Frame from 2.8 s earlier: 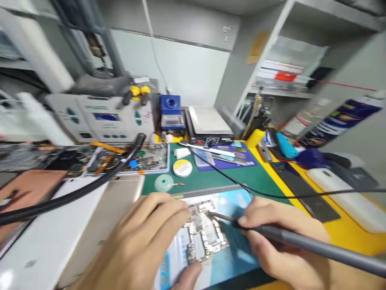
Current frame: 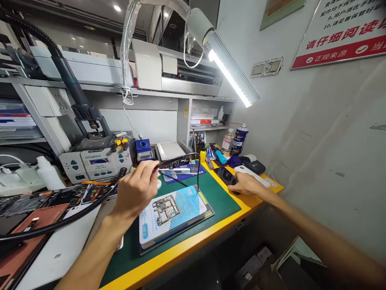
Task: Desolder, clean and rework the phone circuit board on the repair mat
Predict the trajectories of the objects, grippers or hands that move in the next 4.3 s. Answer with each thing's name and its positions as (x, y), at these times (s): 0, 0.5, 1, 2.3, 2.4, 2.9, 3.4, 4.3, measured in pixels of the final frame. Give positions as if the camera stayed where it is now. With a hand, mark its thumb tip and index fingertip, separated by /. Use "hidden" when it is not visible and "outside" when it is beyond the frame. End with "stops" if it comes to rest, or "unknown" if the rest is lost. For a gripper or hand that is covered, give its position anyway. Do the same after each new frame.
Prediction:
grey soldering iron: (162, 164) (163, 167) (163, 167) (167, 170) (167, 170) (169, 171) (175, 166) (193, 160)
black smartphone: (227, 177) (226, 176) hidden (236, 179) (234, 178) (231, 178) (234, 180) (234, 180)
left hand: (161, 171)/(158, 162) (164, 174)/(160, 165) (161, 173)/(161, 166) (160, 174)/(164, 168) (161, 174)/(165, 168) (164, 175)/(168, 169) (173, 171)/(171, 164) (160, 219)/(155, 199)

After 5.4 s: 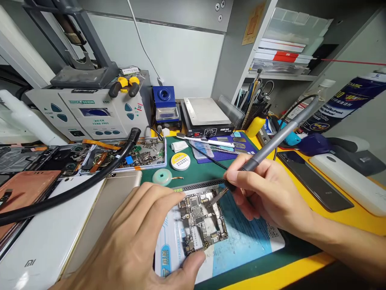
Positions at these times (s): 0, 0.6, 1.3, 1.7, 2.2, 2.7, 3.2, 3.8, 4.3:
grey soldering iron: (265, 151) (263, 154) (262, 155) (274, 170) (282, 207) (282, 216) (285, 216) (285, 220) (287, 222)
left hand: (188, 229)/(188, 198) (188, 229)/(189, 201) (188, 227)/(190, 203) (186, 230)/(188, 206) (185, 232)/(187, 208) (185, 231)/(187, 206) (185, 230)/(187, 207) (186, 231)/(186, 208) (186, 230)/(185, 210)
right hand: (222, 177)/(232, 186) (216, 178)/(228, 188) (211, 190)/(227, 193) (213, 199)/(226, 194) (223, 207)/(229, 214) (227, 210)/(235, 221) (232, 210)/(236, 221) (236, 215)/(242, 225) (237, 217)/(243, 227)

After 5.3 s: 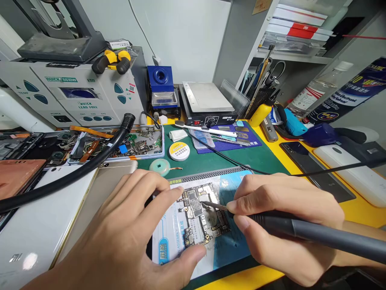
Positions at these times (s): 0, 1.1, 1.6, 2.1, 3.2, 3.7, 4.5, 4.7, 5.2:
grey soldering iron: (299, 229) (294, 228) (293, 228) (285, 230) (285, 229) (288, 234) (293, 235) stops
right hand: (241, 215)/(241, 229) (236, 213)/(231, 226) (236, 212)/(231, 223) (227, 219)/(219, 223) (227, 214)/(221, 221) (231, 223)/(222, 231) (231, 224)/(226, 234) (233, 228)/(228, 236) (235, 229)/(229, 241)

